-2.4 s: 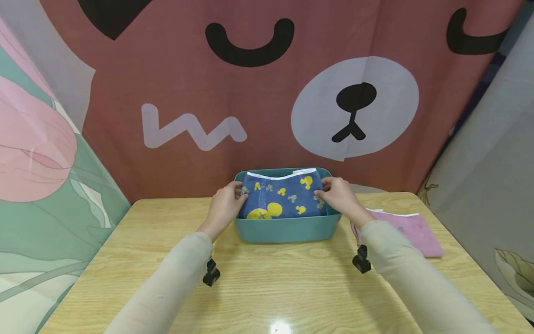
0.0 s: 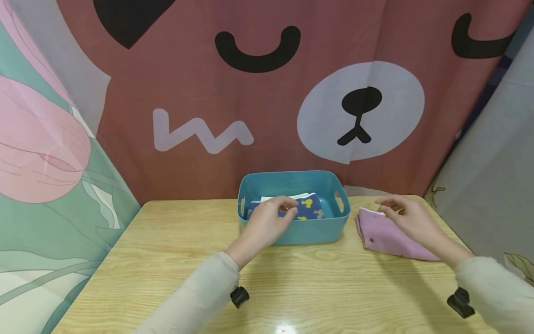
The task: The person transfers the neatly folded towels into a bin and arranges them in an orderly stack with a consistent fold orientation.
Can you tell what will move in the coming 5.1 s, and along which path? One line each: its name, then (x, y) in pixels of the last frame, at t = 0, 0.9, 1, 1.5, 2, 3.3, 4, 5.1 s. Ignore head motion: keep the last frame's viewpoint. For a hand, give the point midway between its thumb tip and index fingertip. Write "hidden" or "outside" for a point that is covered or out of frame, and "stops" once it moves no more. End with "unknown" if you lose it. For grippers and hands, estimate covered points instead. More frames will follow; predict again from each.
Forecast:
pink towel with stars: (395, 236) (395, 236) (395, 236) (395, 236) (395, 236) (397, 228) (398, 225) (404, 229)
left hand: (300, 209) (331, 221) (334, 224) (353, 238) (365, 243) (371, 233) (375, 238) (380, 240)
right hand: (382, 205) (420, 223) (424, 226) (439, 236) (450, 238) (450, 233) unknown

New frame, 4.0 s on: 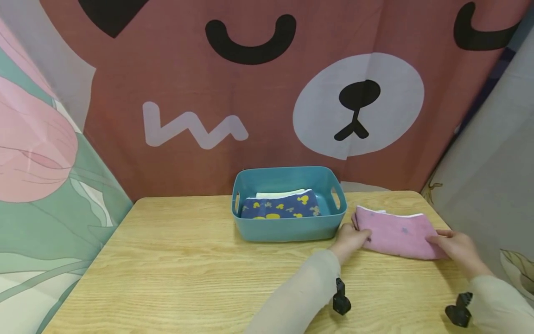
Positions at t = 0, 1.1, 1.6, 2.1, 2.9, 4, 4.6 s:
pink towel with stars: (398, 234) (405, 239) (409, 241) (409, 244) (402, 248) (362, 259) (338, 262)
left hand: (372, 235) (376, 238) (378, 237) (379, 241) (374, 250) (326, 264) (300, 268)

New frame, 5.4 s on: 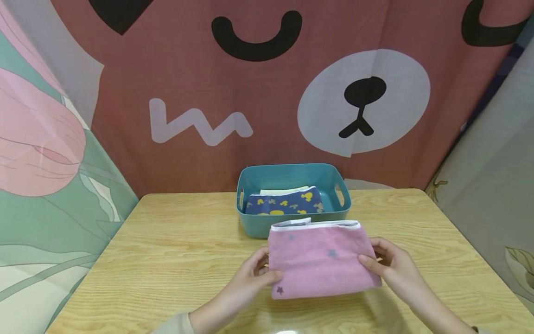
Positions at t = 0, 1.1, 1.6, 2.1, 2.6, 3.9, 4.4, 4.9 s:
pink towel with stars: (320, 260) (302, 254) (299, 242) (296, 228) (294, 206) (287, 185) (290, 192) (291, 195)
left hand: (285, 261) (264, 252) (261, 242) (257, 226) (255, 206) (256, 186) (259, 195) (260, 199)
right hand: (360, 252) (343, 247) (342, 237) (339, 225) (336, 204) (323, 182) (325, 188) (325, 192)

